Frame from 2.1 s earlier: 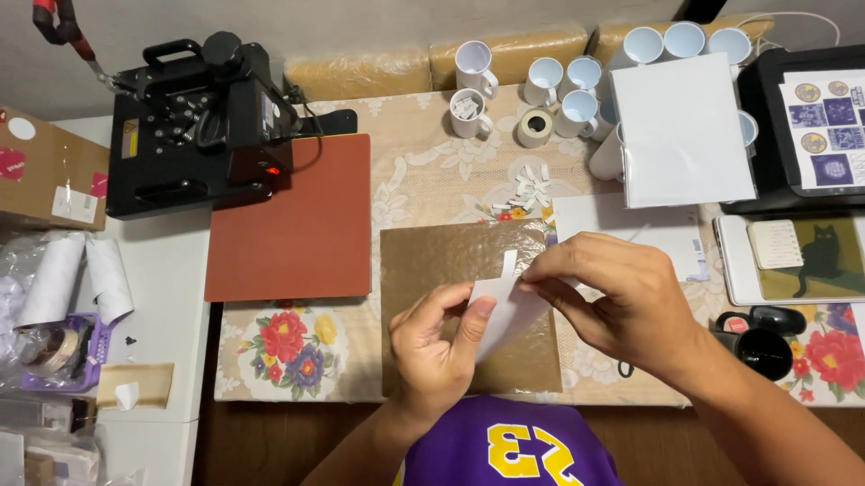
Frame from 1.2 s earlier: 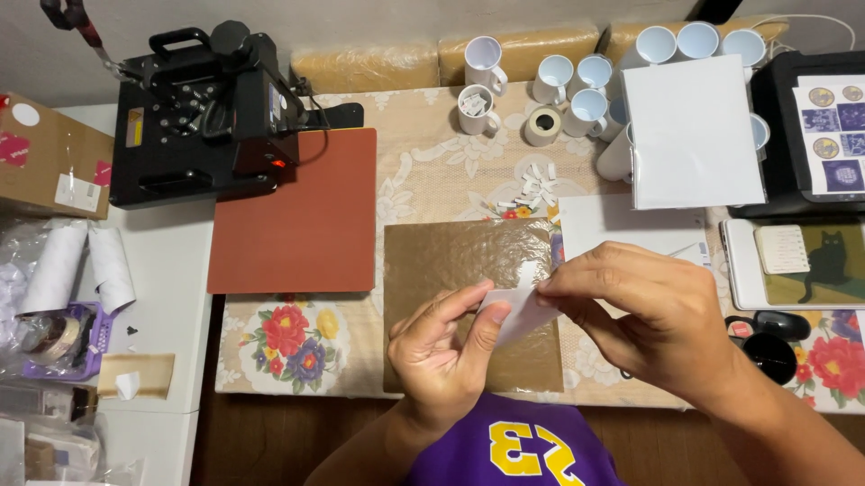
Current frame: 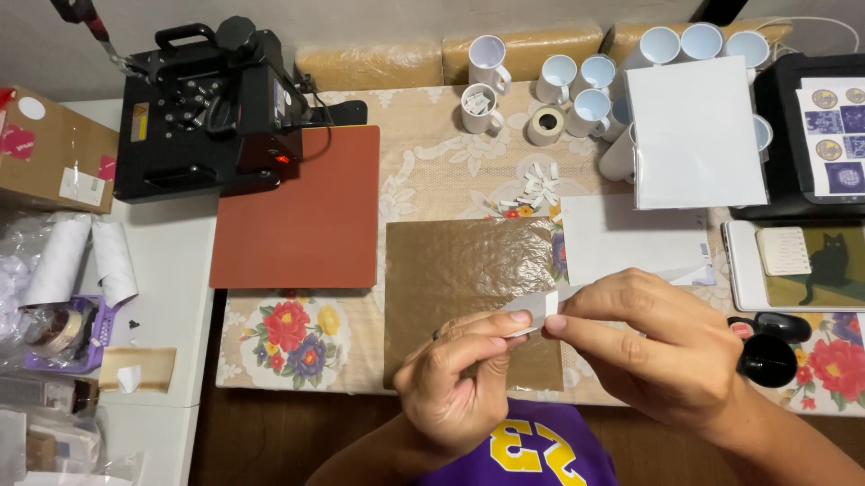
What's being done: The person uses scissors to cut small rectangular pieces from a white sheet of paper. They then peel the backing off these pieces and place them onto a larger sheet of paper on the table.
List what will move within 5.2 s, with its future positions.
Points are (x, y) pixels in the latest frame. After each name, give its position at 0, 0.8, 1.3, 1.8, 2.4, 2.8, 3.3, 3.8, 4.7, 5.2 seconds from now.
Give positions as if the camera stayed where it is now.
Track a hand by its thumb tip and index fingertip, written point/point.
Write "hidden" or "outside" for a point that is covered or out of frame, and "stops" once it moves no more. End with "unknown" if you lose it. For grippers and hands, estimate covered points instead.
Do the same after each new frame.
white paper sheet with faint print: (538, 309) (525, 323) (536, 322) (551, 328) (540, 341) (530, 327) (524, 307) (509, 299) (506, 291) (507, 291)
left hand: (508, 334)/(502, 342) (516, 333)/(501, 336) (527, 334)/(510, 340) (528, 335)/(517, 344) (527, 348)/(522, 372) (508, 334)/(509, 346) (488, 299)/(471, 308) (430, 246)/(416, 248) (461, 252)/(459, 243) (470, 249)/(471, 243)
right hand: (573, 325)/(550, 322) (592, 316)/(534, 316) (597, 324)/(541, 313) (559, 335)/(580, 309) (556, 338)/(554, 318) (539, 333)/(533, 319) (556, 321)/(554, 301) (570, 260)/(563, 244) (535, 240)/(534, 236) (533, 246)/(530, 237)

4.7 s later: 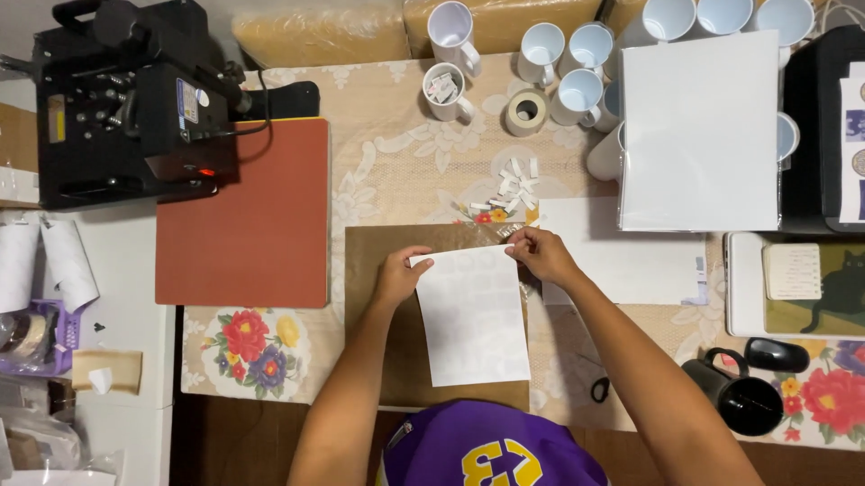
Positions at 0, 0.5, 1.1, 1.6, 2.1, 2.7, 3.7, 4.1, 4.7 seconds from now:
small white tape strip: hidden hidden hidden hidden hidden hidden hidden (485, 206) (509, 272)
left hand: (430, 262)/(428, 251) (439, 259)/(441, 252) (440, 256)/(441, 250) (442, 255)/(444, 250) (450, 254)/(451, 250) (468, 250)/(470, 251) (475, 218)/(474, 210) (481, 213)/(479, 214) (505, 273)/(507, 267)
right hand: (510, 252)/(510, 246) (508, 257)/(505, 247) (510, 256)/(512, 247) (512, 258)/(513, 252) (512, 258)/(511, 250) (507, 255)/(504, 248) (511, 267)/(514, 254) (505, 270)/(511, 259) (517, 277)/(517, 273)

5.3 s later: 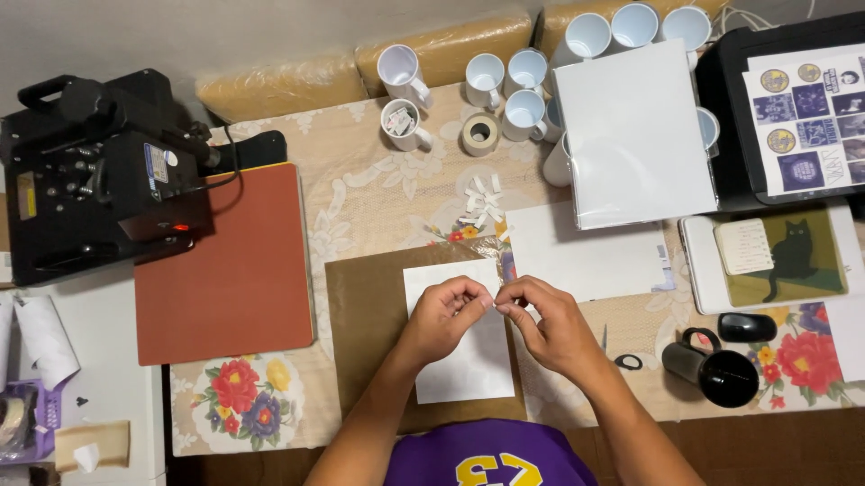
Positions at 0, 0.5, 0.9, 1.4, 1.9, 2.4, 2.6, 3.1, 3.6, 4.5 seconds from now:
small white tape strip: (492, 302) (491, 304) (491, 309) (524, 291) (531, 303) (516, 297) (502, 290) (472, 310) (454, 296) (459, 298)
left hand: (485, 300)/(491, 305) (489, 299)/(495, 303) (488, 303)/(494, 314) (483, 322)/(483, 328) (409, 197)/(412, 194) (388, 143)/(397, 137) (434, 195)/(444, 194) (468, 311)/(466, 306) (457, 297)/(452, 291) (461, 299)/(455, 292)
right hand: (501, 305)/(495, 304) (497, 306)/(493, 298) (495, 311)/(493, 307) (540, 280)/(534, 279) (548, 304)/(540, 297) (526, 313)/(519, 303) (510, 304)/(508, 295) (476, 320)/(481, 305) (491, 286)/(504, 267) (490, 271)/(494, 267)

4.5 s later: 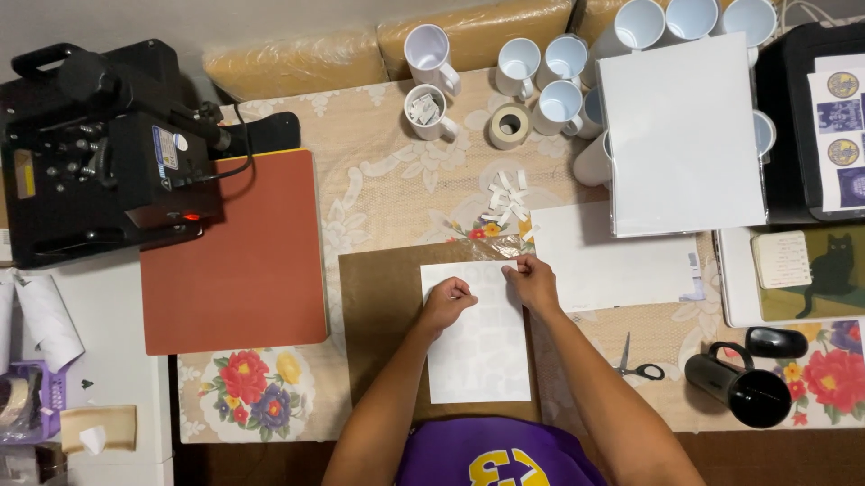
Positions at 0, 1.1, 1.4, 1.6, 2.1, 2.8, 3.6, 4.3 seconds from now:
small white tape strip: (473, 297) (485, 260) (486, 261) (488, 263) (487, 273) (482, 281) (492, 261) (490, 256)
left hand: (475, 298)/(470, 290) (486, 268)/(483, 260) (487, 268)/(486, 260) (488, 269)/(487, 262) (489, 279)/(485, 274) (487, 287)/(482, 284) (491, 272)/(488, 260) (490, 274)/(487, 256)

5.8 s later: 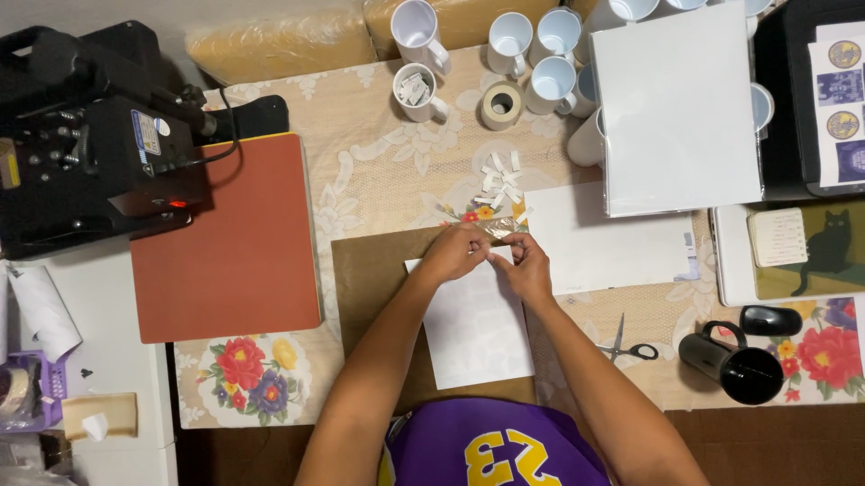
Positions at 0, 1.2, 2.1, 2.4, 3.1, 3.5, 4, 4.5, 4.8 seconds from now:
white paper sheet with faint print: (473, 317) (480, 317) (471, 289) (482, 301) (464, 312) (478, 309) stops
small white tape strip: hidden hidden hidden hidden hidden hidden (519, 211) (490, 253) (490, 273)
left hand: (486, 254)/(485, 256) (436, 263)/(433, 254) (410, 248)/(402, 245) (419, 303)/(415, 284) (414, 281)/(407, 281) (419, 286)/(413, 287) (422, 290)/(404, 291) (473, 272)/(468, 254) (481, 281)/(485, 277)
right hand: (491, 256)/(507, 240) (508, 254)/(509, 250) (506, 271)/(506, 268) (501, 272)/(497, 264) (486, 269)/(486, 260) (512, 248)/(516, 239) (521, 222)/(524, 222) (504, 247)/(504, 238) (506, 266)/(496, 263)

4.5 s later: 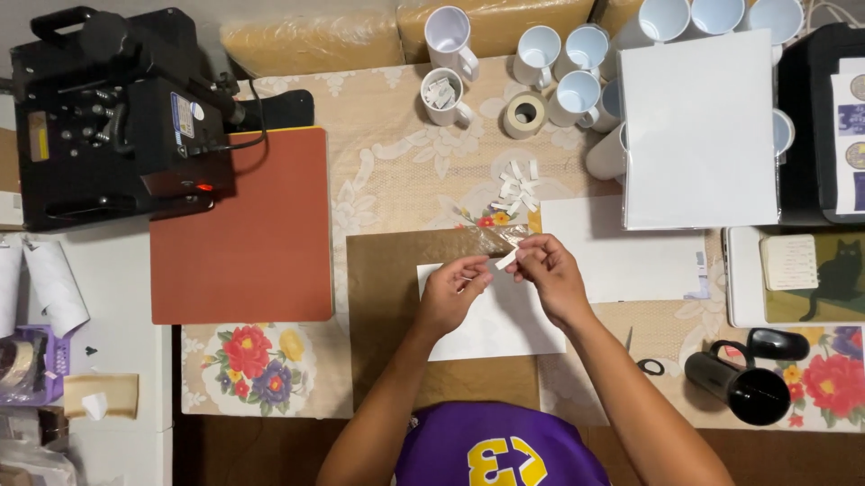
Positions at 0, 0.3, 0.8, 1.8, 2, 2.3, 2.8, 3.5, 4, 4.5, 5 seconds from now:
small white tape strip: (507, 259) (507, 279) (507, 287) (538, 311) (513, 305) (477, 325) (446, 307) (442, 310) (443, 311) (446, 303) (447, 275)
left hand: (489, 277)/(485, 259) (498, 286)/(501, 283) (504, 294)/(507, 293) (419, 119)/(427, 116) (463, 207)/(471, 208) (469, 327)/(471, 315) (451, 309)/(447, 302) (450, 318)/(442, 300) (450, 319)/(443, 301) (452, 313)/(445, 299) (443, 280)/(442, 272)
right hand: (521, 254)/(521, 246) (524, 273)/(514, 269) (514, 289)/(510, 282) (549, 325)/(550, 308) (524, 319)/(530, 305) (485, 337)/(490, 327) (481, 329)/(482, 310) (487, 306)/(488, 261) (486, 306)/(487, 259) (461, 279)/(460, 271) (458, 282)/(455, 273)

